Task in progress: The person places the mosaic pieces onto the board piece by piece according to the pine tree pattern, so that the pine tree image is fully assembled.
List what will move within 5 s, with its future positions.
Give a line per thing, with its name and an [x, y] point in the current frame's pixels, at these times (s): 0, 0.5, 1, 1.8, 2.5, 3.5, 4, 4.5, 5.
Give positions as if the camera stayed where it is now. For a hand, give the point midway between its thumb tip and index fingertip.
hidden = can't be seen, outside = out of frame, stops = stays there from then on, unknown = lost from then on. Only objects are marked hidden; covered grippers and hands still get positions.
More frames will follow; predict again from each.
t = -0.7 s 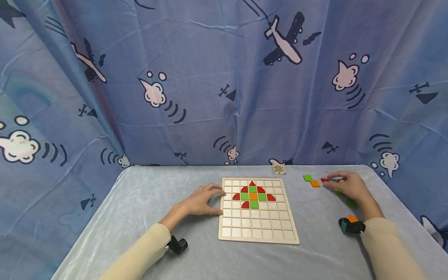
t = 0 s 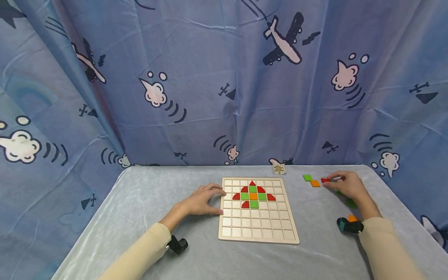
red quarter-circle mosaic piece: [325, 180] [323, 181] [321, 183] [309, 187] [301, 192] [287, 197] [278, 202] [270, 204] [265, 205]
right hand: [331, 182] [328, 182] [327, 185] [317, 186] [307, 190] [294, 195] [285, 198] [276, 201] [271, 202]

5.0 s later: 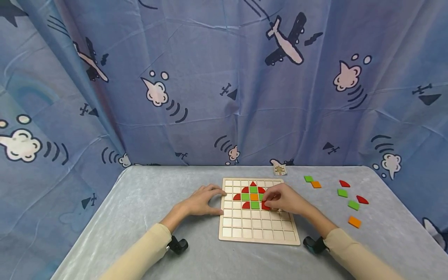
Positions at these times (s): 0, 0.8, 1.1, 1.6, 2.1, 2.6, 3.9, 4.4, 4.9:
right hand: [271, 203] [269, 203] [270, 203] [277, 204] [298, 200] [320, 187] stops

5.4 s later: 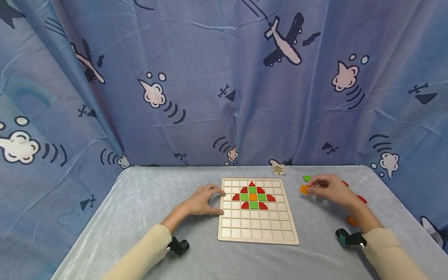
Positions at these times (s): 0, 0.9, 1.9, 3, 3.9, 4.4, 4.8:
orange square mosaic piece: [305, 190] [280, 197] [259, 214] [254, 213] stops
right hand: [313, 188] [289, 195] [267, 211] [263, 212] [280, 212] [298, 203] [314, 190]

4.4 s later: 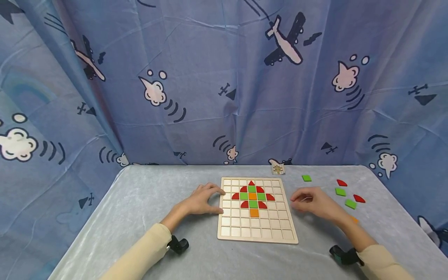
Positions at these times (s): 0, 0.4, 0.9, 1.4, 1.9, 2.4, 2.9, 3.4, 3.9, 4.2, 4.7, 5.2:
green square mosaic piece: [307, 178] [307, 178] [307, 178] [307, 178] [307, 178] [307, 178] [306, 179] [304, 183] [292, 188] [283, 194] [269, 202] [258, 207]
right hand: [298, 202] [313, 190] [315, 178] [313, 177] [313, 179] [313, 180] [314, 179] [312, 181] [300, 187] [292, 192] [277, 200] [266, 205]

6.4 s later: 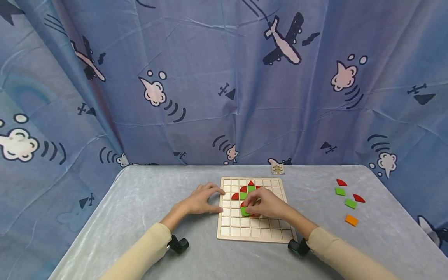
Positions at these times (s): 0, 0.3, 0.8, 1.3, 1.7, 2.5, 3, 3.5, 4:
right hand: [252, 209] [252, 210] [254, 210] [260, 210] [257, 211] [254, 210] [268, 206] [300, 201] [333, 197]

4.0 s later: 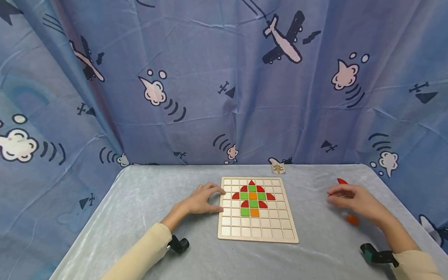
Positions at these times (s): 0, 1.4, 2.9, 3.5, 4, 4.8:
green square mosaic piece: hidden [352, 202] [325, 195] [293, 200] [272, 211] [263, 213]
right hand: [334, 196] [356, 202] [331, 194] [301, 199] [281, 208] [272, 211]

